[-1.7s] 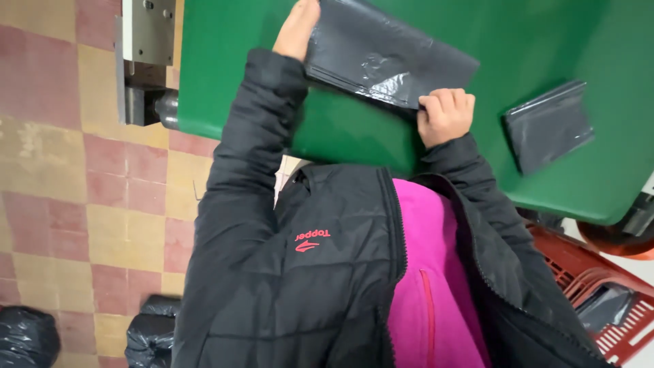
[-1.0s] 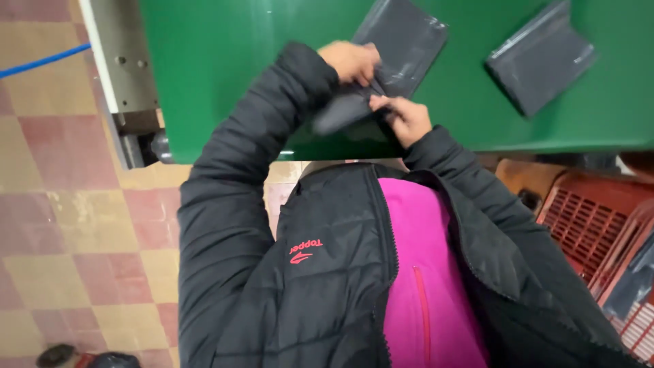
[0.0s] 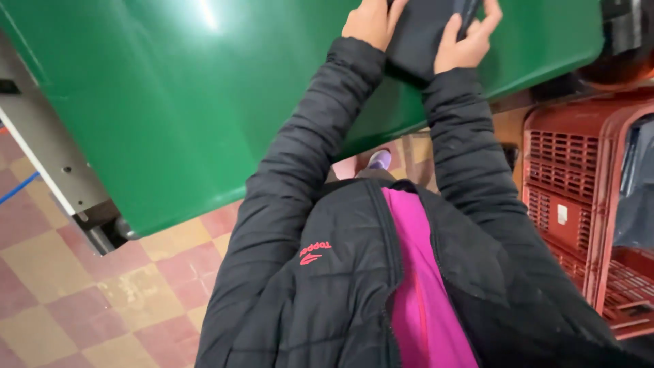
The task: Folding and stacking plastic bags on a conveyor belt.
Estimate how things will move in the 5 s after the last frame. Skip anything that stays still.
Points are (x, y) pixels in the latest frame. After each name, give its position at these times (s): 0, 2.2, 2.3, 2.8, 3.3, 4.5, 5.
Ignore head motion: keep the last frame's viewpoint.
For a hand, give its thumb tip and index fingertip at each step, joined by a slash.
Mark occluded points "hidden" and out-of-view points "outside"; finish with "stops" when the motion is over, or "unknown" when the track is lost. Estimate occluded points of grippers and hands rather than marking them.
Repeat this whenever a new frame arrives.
dark gray plastic bag: hidden hidden hidden hidden outside (424, 38) (409, 31)
left hand: (402, 3)/outside (406, 107)/(393, 116) (411, 104)/(395, 121) (410, 104)/(389, 107) (439, 138)/(437, 105) (357, 37)/(352, 35) outside

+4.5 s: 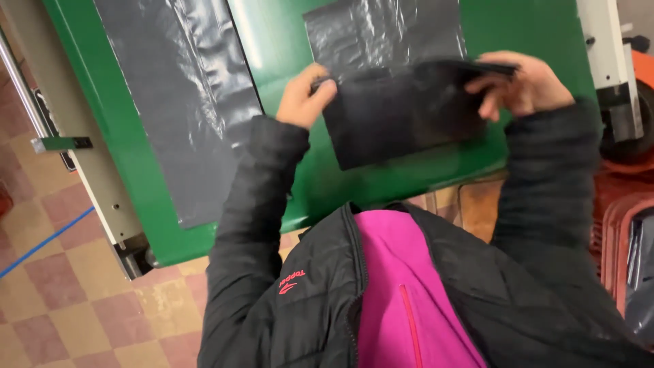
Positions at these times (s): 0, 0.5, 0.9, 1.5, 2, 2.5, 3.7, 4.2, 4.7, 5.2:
dark gray plastic bag: (401, 87) (394, 79) (399, 77) (394, 77) (395, 100) (401, 100) (406, 99) stops
dark gray plastic bag: (184, 97) (184, 97) (184, 97) (184, 97) (184, 97) (184, 97) (107, 190) (195, 105) (188, 95) (160, 134)
left hand: (332, 89)/(329, 88) (322, 25)/(311, 20) (391, 92)/(384, 66) (337, 107)/(316, 86) (378, 119)/(369, 121) (373, 89)/(357, 88) (216, 207)/(215, 200) (212, 73)/(207, 73) (218, 83)/(223, 79) (200, 150)/(186, 129)
right hand: (515, 61)/(479, 67) (427, 2)/outside unknown

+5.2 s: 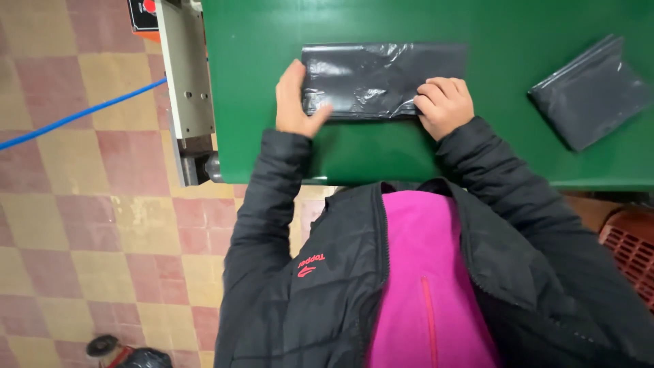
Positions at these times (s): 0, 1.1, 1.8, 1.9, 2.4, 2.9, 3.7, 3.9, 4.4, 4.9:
dark gray plastic bag: (380, 81) (434, 74) (595, 30) (589, 26) (596, 45) outside outside hidden hidden hidden
left hand: (321, 97)/(305, 66) (408, 56)/(390, 47) outside outside (566, 27)/(575, 6) (581, 98)/(610, 73) (548, 104)/(528, 109) (537, 112)/(509, 124) (505, 131)/(497, 130) (533, 158)/(532, 142)
right hand: (422, 104)/(418, 99) (438, 91)/(430, 84) (628, 12)/(627, 27) (617, 14)/(625, 26) (629, 31)/outside unknown

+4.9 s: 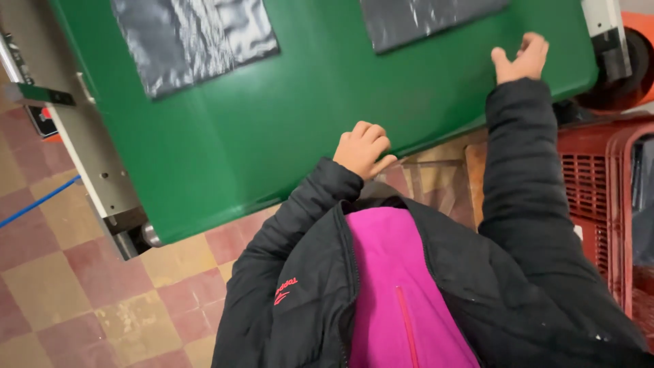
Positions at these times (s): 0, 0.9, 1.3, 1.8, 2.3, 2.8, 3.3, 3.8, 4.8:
dark gray plastic bag: (429, 18) (427, 69) (392, 28) (376, 32) (376, 16) (388, 15) (403, 14) (414, 43) (378, 39)
dark gray plastic bag: (194, 39) (194, 39) (194, 39) (194, 39) (194, 39) (194, 39) (194, 39) (194, 39) outside
left hand: (393, 159)/(385, 147) (391, 158)/(390, 149) outside outside (341, 7)/outside (334, 50)/(310, 23) (353, 74)/(352, 72) (387, 40)/(377, 41) (229, 142)/(220, 137)
right hand: (498, 52)/(524, 34) (522, 91)/(526, 71) outside unknown

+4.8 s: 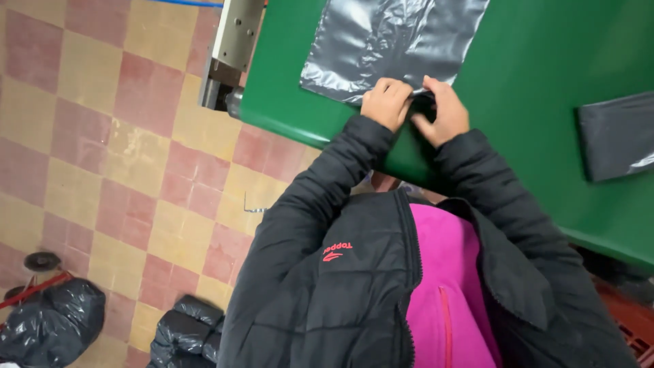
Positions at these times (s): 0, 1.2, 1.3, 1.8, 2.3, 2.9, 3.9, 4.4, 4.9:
dark gray plastic bag: (396, 41) (448, 35) (449, 35) (447, 44) (465, 41) (489, 58) (606, 49) (613, 32) outside
left hand: (409, 104)/(410, 94) outside outside (343, 1)/(379, 9) (391, 82)/(394, 74) (476, 36)/(455, 32) (622, 11)/outside outside (629, 139)/outside
right hand: (417, 114)/(428, 81) outside outside (491, 68)/(490, 60) (454, 86)/(454, 67) (490, 85)/(488, 75) (639, 50)/outside outside outside

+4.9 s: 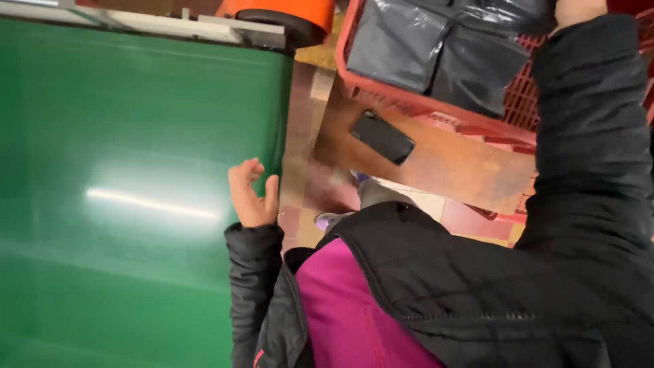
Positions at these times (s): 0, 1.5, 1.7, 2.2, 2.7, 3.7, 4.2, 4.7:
dark gray plastic bag: hidden hidden (211, 110) (280, 111) (271, 123) (261, 122) (258, 119) (252, 122)
left hand: (275, 178)/(256, 162) (291, 211)/(278, 216) (309, 206)/(290, 199) (329, 180)/(305, 155) (336, 169)/(305, 157) (188, 145)/(187, 145) (192, 133)/(177, 135) (185, 147)/(215, 119)
right hand: (499, 20)/outside (326, 92)/(324, 74) (339, 64)/(342, 38) (350, 65)/(367, 33) (335, 67)/(336, 37) unknown

